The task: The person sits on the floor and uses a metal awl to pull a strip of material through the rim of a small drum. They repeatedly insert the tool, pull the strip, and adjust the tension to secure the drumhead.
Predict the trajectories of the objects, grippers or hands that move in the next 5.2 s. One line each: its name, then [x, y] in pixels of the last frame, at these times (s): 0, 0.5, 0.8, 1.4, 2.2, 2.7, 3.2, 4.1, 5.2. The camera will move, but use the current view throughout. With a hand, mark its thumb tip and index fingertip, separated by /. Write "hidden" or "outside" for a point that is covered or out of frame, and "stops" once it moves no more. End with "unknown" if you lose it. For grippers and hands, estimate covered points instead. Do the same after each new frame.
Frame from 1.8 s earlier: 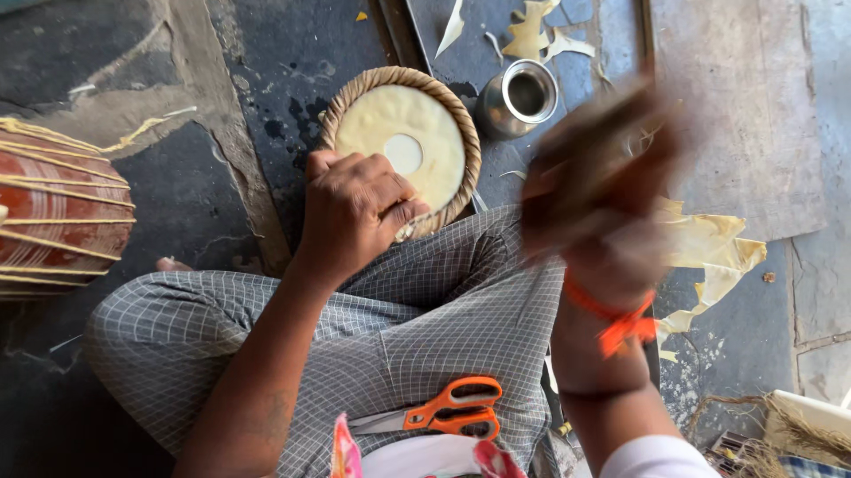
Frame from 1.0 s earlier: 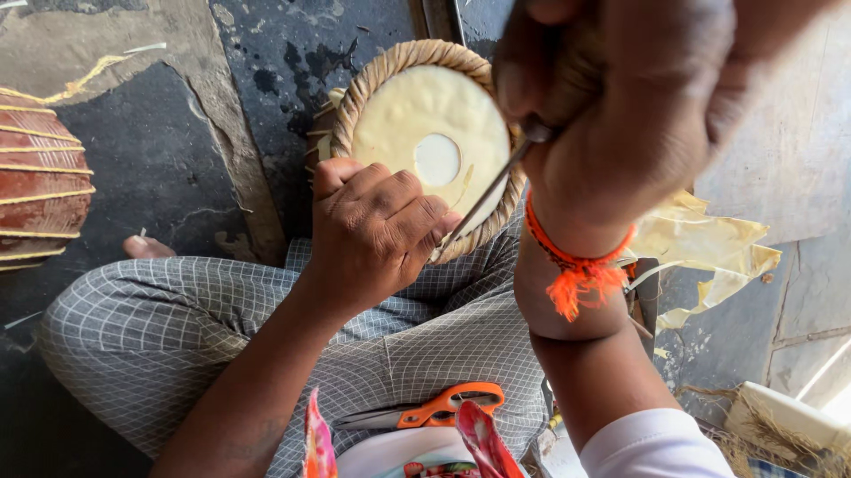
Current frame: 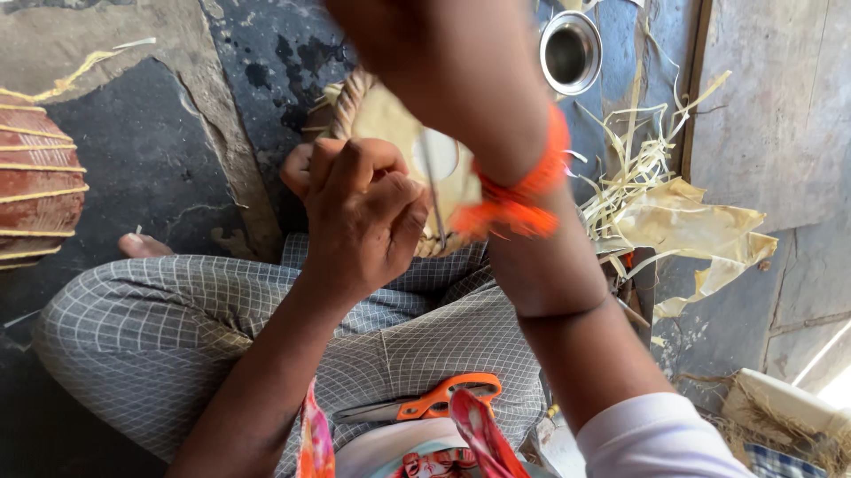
small drum with braided rim: [399, 133] [456, 97] [445, 117] [432, 146] [426, 149] [423, 140] [424, 142] [446, 142] [457, 141]
metal awl with wooden handle: [427, 153] [155, 147] [92, 162] [598, 280] [562, 276] [602, 309] [608, 299] [525, 326] [494, 332]
thin pale hide strip: hidden hidden hidden [428, 222] [420, 230] [420, 230] [420, 230] [420, 230] [449, 167]
left hand: [431, 191]/[412, 205] [421, 206]/[417, 169] [456, 228]/[428, 146] [432, 171]/[412, 179] [426, 155]/[401, 80] [422, 146]/[399, 73] [408, 141]/[395, 73] [416, 143]/[411, 74] [436, 198]/[431, 197]
right hand: [369, 9]/outside [322, 153]/[289, 24] [201, 187]/[47, 76] [789, 338]/[821, 281] [642, 339]/[562, 266] [667, 408]/[606, 317] [656, 372]/[619, 290] [532, 385]/[543, 334] [501, 372]/[486, 320]

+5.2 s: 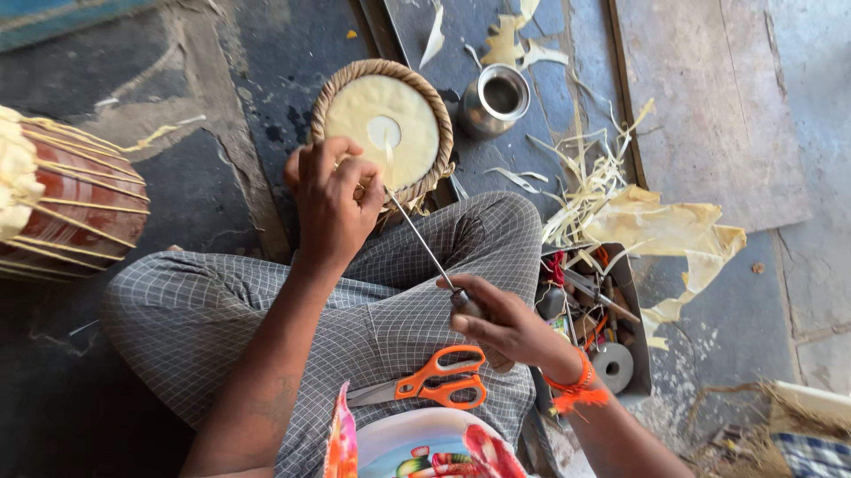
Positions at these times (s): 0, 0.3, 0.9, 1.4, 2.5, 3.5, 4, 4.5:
metal awl with wooden handle: [449, 284] [454, 286] [454, 286] [441, 280] [444, 276] [438, 365] [420, 341] [420, 341]
thin pale hide strip: [388, 159] [388, 161] [382, 188] [386, 165] [393, 163] [393, 188] stops
left hand: [379, 178]/[373, 175] [392, 195]/[390, 190] [396, 184]/[384, 176] [375, 181]/[368, 174] [397, 177]/[381, 155] [382, 199]/[380, 176] [403, 155]/[386, 152] [404, 143]/[386, 144]
right hand: [459, 315]/[445, 279] [416, 201]/[412, 204] [419, 207]/[424, 194] [431, 319]/[422, 261] [439, 309]/[424, 262] [476, 388]/[451, 362] [407, 205]/[398, 209] [404, 189]/[401, 208]

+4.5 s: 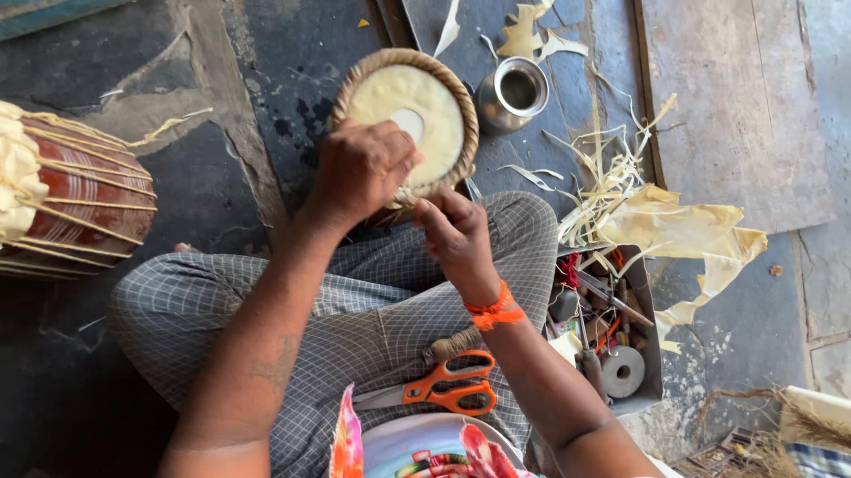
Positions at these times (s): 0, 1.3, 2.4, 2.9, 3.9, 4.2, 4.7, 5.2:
small drum with braided rim: [407, 127] [397, 150] [400, 157] [418, 135] [396, 122] [399, 121] [394, 119] [387, 114]
metal awl with wooden handle: [431, 353] [431, 353] [431, 353] [431, 353] [550, 137] [531, 137] [461, 176] [543, 222]
thin pale hide strip: [406, 197] [410, 222] [410, 228] [412, 194] [420, 201] [422, 199] [420, 194] [424, 188]
left hand: [424, 153]/[405, 153] [432, 190]/[412, 181] [422, 194]/[417, 186] [427, 149]/[415, 140] [416, 216]/[405, 182] [417, 215]/[407, 182] [416, 211]/[402, 178] [422, 198]/[407, 172]
right hand: [421, 200]/[416, 218] [419, 231]/[413, 222] [426, 236]/[429, 239] [457, 263]/[451, 245] [771, 123]/[678, 101] [728, 120]/[650, 100] [537, 190]/[516, 161] [581, 265]/[546, 215]

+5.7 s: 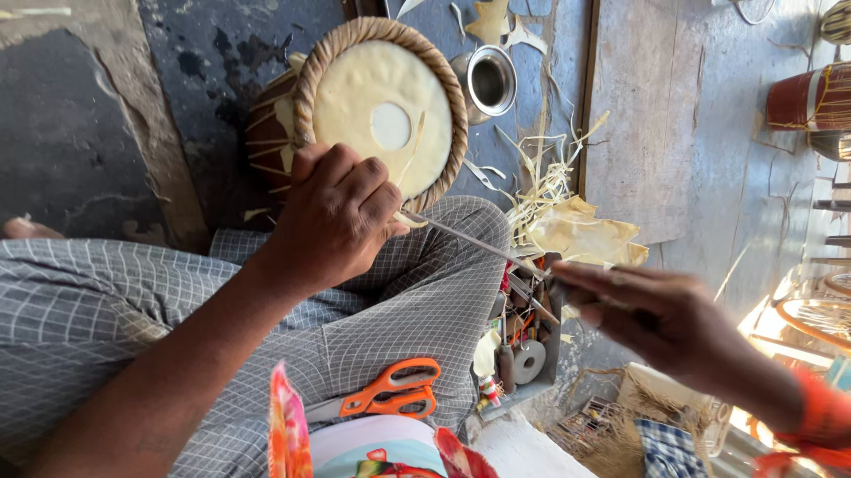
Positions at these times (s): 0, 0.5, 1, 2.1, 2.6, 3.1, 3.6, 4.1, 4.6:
small drum with braided rim: [376, 119] [383, 122] [384, 112] [396, 105] [411, 116] [405, 118] [422, 134] [433, 134] [440, 126]
metal awl with wooden handle: [543, 275] [496, 307] [575, 243] [444, 314] [430, 318] [441, 357] stops
orange-handled scissors: [372, 398] [372, 398] [372, 398] [372, 398] [372, 398] [375, 429] [554, 295] [680, 454] [680, 454]
thin pale hide strip: [410, 220] [408, 214] [410, 216] [394, 159] [411, 157] [409, 178] [407, 199] [420, 200] [425, 200]
left hand: [402, 227]/[392, 201] [410, 230]/[397, 203] [413, 226]/[395, 202] [409, 211]/[417, 197] [412, 207]/[426, 207] [407, 140]/[404, 100] [432, 165]/[451, 147] [458, 215]/[440, 198] [458, 209]/[446, 196]
right hand: [589, 322]/[565, 269] [506, 346]/[502, 305] [621, 275]/[588, 233] [454, 334]/[417, 307] [399, 319]/[380, 290] [406, 444]/[406, 401] [541, 324]/[546, 288] [507, 276]/[521, 243] [467, 195]/[445, 213]

